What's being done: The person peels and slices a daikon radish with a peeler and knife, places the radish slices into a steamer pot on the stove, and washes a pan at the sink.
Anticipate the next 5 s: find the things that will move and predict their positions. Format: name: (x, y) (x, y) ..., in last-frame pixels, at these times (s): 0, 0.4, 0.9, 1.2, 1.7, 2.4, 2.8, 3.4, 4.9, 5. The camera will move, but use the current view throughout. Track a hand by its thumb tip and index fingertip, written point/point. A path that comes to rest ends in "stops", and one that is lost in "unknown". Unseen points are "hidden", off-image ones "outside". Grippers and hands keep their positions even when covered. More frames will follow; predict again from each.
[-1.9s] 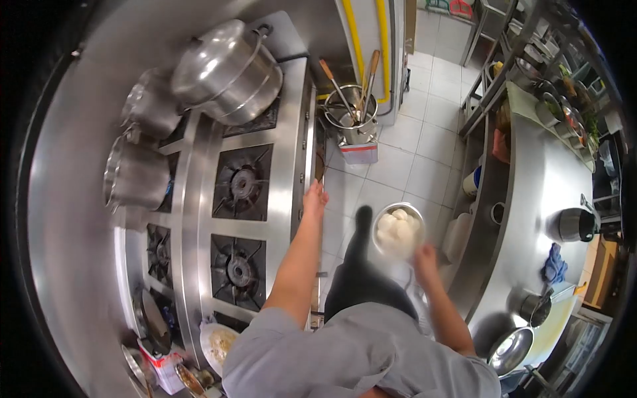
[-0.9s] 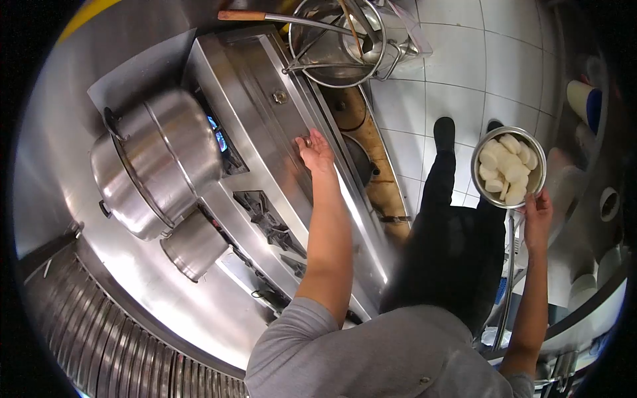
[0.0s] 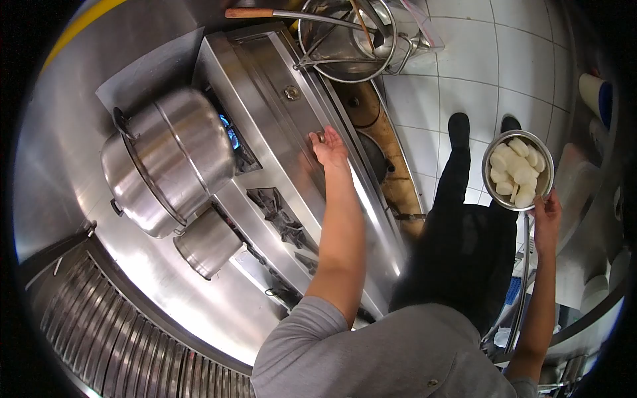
steel bowl of radish slices: (518, 170) (525, 170) (524, 171) (525, 173) (522, 176) (97, 195) (142, 187) hidden hidden hidden
domed steel steamer lid: (132, 185) (132, 185) (132, 185) (132, 185) (132, 185) (142, 225) (140, 225) (133, 206) (138, 192) (138, 192)
left hand: (308, 133)/(320, 131) (309, 132)/(320, 131) (309, 131)/(320, 131) (310, 129)/(322, 128) (100, 246)/(100, 242) (141, 250)/(145, 246) (144, 256)/(145, 250) (123, 237)/(125, 231) (351, 266)/(347, 256) (354, 267)/(351, 256)
right hand: (538, 195)/(537, 188) (544, 196)/(542, 193) (544, 197)/(543, 190) (546, 200)/(545, 194) (555, 202)/(564, 208) (73, 202)/(69, 194) (133, 181)/(131, 172) (104, 221)/(108, 209) (321, 153)/(326, 141) (320, 152)/(326, 141)

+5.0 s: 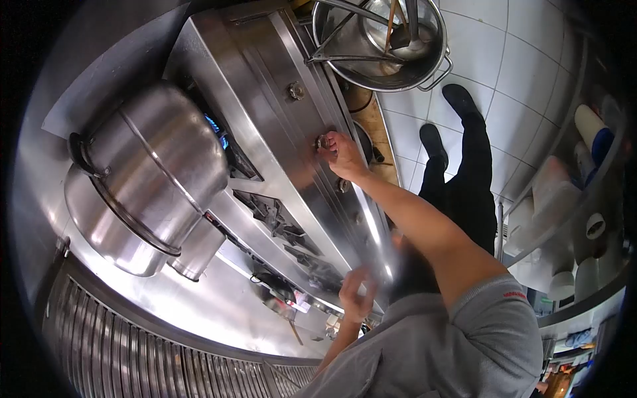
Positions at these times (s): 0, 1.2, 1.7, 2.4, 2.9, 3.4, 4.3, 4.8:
left hand: (373, 279)/(369, 267) (380, 277)/(377, 267) (382, 276)/(380, 266) (395, 291)/(396, 284) (452, 292)/(457, 287) (454, 289)/(460, 285) unknown
right hand: (321, 151)/(327, 137) (320, 150)/(326, 139) (319, 149)/(326, 138) (477, 147)/(480, 129) (413, 221)/(413, 210) (411, 283)/(412, 276) unknown

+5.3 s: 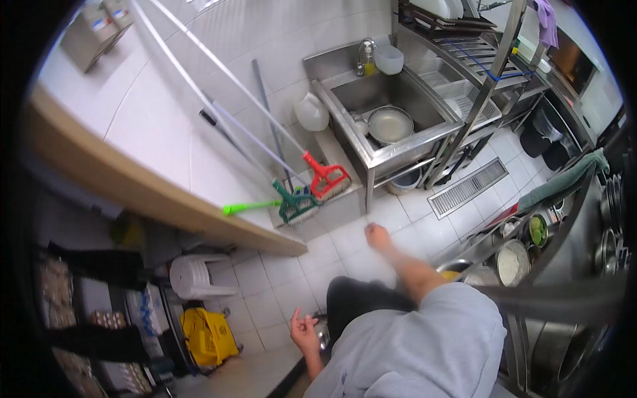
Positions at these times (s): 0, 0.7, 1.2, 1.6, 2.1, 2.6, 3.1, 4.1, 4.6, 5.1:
steel frying pan with black handle: (390, 125) (390, 125) (390, 125) (389, 132) (390, 115) (380, 108) (382, 89) (390, 98) stops
blue sponge: hidden (387, 57) (387, 57) (381, 60) (393, 129) (364, 121) (372, 128) (384, 122) (384, 108) (383, 53)
left hand: (312, 315)/(303, 307) (336, 124)/(334, 118) (387, 79)/(389, 83) (386, 144)/(377, 149) (396, 125)/(396, 130) (390, 118)/(387, 121) (383, 102)/(379, 104) (393, 113)/(389, 111) (390, 112)/(388, 113) (391, 105)/(389, 109)
right hand: (367, 231)/(370, 231) (363, 69)/(373, 65) (393, 52)/(391, 52) (384, 61)/(383, 55) (396, 125)/(391, 122) (370, 112)/(373, 114) (377, 119)/(374, 117) (386, 116)/(385, 112) (392, 105)/(387, 102) (392, 47)/(391, 42)

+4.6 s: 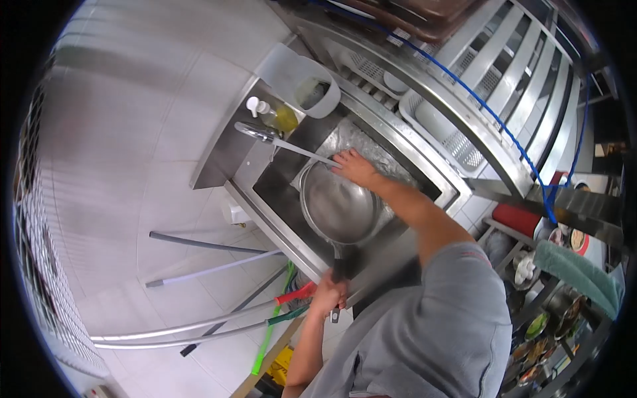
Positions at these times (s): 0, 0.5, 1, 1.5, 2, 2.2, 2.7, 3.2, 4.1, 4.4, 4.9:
steel frying pan with black handle: (340, 201) (336, 181) (344, 184) (344, 199) (339, 196) (339, 217) (367, 219) (395, 344) outside outside outside
blue sponge: (338, 159) (292, 91) (305, 98) (305, 98) (305, 98) (305, 98) hidden hidden hidden hidden hidden
chrome faucet lever: (274, 152) (274, 152) (274, 152) (274, 152) (274, 152) (264, 150) (265, 181) hidden hidden hidden hidden
left hand: (346, 283)/(343, 276) (345, 233)/(343, 243) (344, 231)/(349, 235) (269, 204)/(273, 207) (252, 157)/(267, 156) (252, 152)/(261, 149) (251, 191)/(257, 179) outside outside outside outside
right hand: (347, 174)/(338, 169) (297, 102)/(290, 89) (348, 207)/(364, 221) (353, 262)/(361, 264) (343, 272)/(351, 279) (346, 279)/(354, 287) (388, 296)/(393, 291) (386, 376)/(391, 372) outside outside outside

